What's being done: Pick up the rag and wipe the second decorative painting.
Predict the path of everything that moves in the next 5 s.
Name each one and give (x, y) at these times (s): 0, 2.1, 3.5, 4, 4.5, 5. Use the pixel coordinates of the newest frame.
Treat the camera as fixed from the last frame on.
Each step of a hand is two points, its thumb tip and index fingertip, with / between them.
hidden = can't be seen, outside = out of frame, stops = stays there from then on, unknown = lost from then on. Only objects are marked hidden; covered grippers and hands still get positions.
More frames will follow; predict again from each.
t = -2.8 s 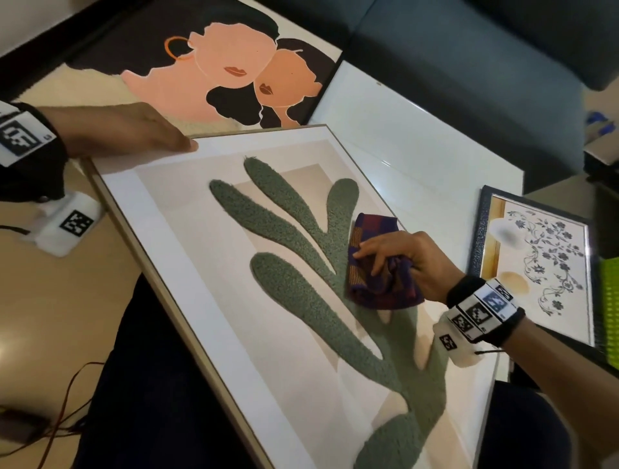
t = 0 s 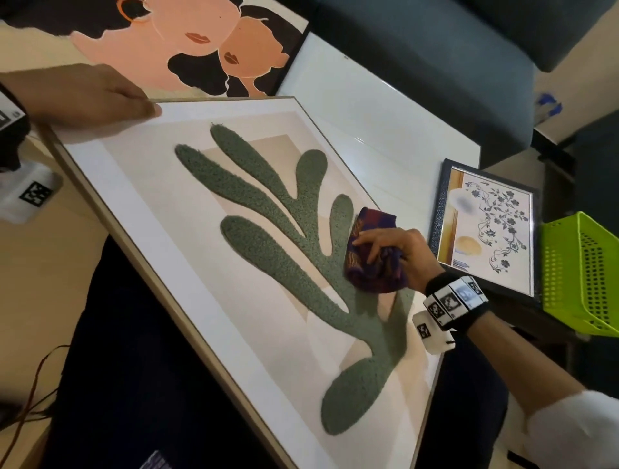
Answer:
purple checkered rag: (372, 253) (393, 241) (398, 263) (381, 222) (392, 253) (390, 254)
left hand: (155, 108)/(142, 122) (157, 102)/(136, 124) (161, 103)/(141, 122) (159, 103)/(135, 124) (159, 103)/(138, 119) (96, 115)/(80, 99)
right hand: (384, 264)/(372, 264) (394, 238)/(391, 238) (401, 261)/(401, 264) (394, 238)/(381, 225) (412, 274)/(391, 257) (415, 277)/(392, 255)

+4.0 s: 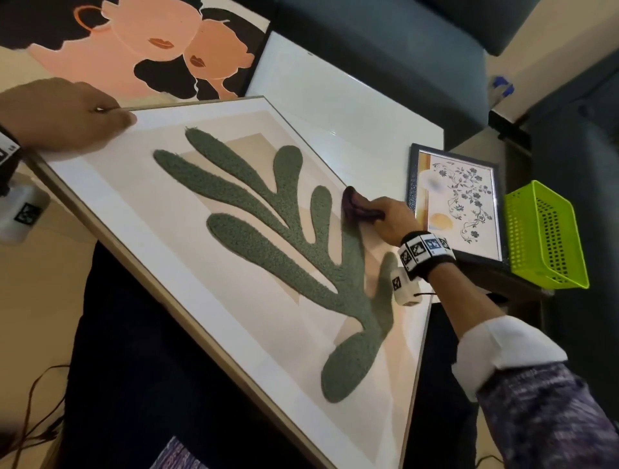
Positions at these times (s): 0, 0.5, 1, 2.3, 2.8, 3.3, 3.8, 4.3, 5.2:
purple checkered rag: (359, 206) (372, 234) (370, 235) (406, 259) (420, 275) (407, 282) (416, 280) (414, 270) (421, 290)
left hand: (132, 109)/(110, 132) (133, 109)/(112, 127) (73, 124)/(53, 110) unknown
right hand: (372, 220)/(359, 209) (392, 251)/(372, 238) (395, 253)/(372, 236) (407, 258)/(406, 256) (424, 273)/(427, 273) (410, 279)/(413, 281) (421, 275)/(423, 276) (417, 267)/(419, 268) (421, 286)/(422, 287)

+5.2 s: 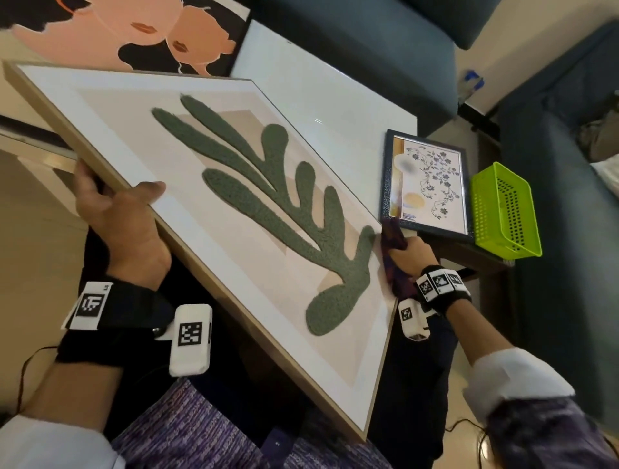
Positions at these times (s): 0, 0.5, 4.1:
purple checkered rag: (395, 258) (395, 281) (357, 394)
left hand: (163, 187)/(116, 151) (158, 184)/(123, 163) (145, 187)/(116, 171)
right hand: (395, 254)/(396, 256) (395, 273)/(398, 275) (359, 387)/(360, 393)

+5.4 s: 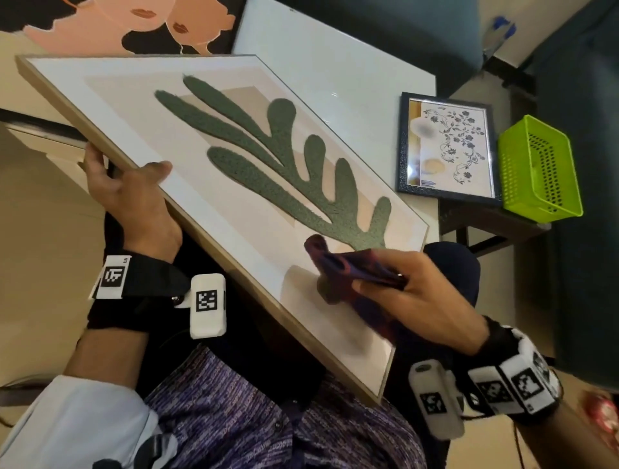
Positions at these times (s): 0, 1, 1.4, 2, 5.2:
purple checkered rag: (353, 282) (370, 282) (364, 291) (378, 281) (392, 210)
right hand: (359, 283)/(342, 270) (364, 293)/(352, 269) (357, 308)/(344, 280) (369, 296)/(361, 266) (400, 220)/(379, 207)

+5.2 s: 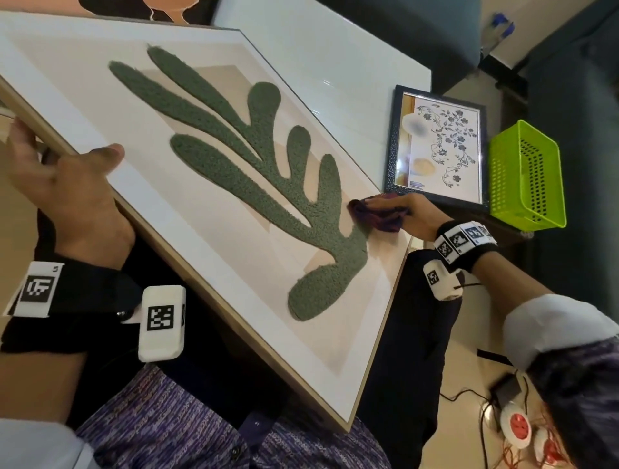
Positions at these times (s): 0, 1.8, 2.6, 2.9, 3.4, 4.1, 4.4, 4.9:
purple checkered rag: (377, 213) (344, 248) (281, 230) (210, 170) (216, 179) (188, 160) (271, 223) (323, 252)
right hand: (385, 223)/(364, 208) (342, 263)/(328, 235) (311, 248)/(275, 216) (236, 181)/(220, 172) (233, 188)/(222, 174) (216, 167)/(201, 155) (293, 234)/(263, 208) (343, 267)/(313, 233)

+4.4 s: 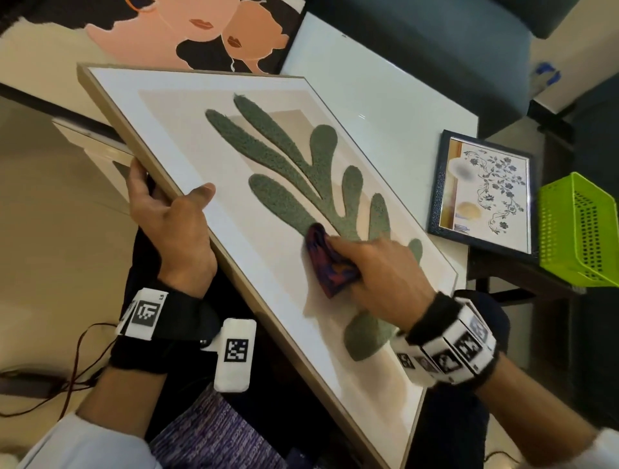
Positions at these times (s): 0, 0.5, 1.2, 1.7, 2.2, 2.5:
purple checkered rag: (330, 260) (375, 293) (384, 266) (390, 236) (392, 210) (397, 248)
right hand: (351, 274)/(324, 246) (395, 310)/(366, 273) (388, 269)/(380, 266) (386, 224)/(385, 217) (391, 203)/(395, 202) (390, 235)/(389, 231)

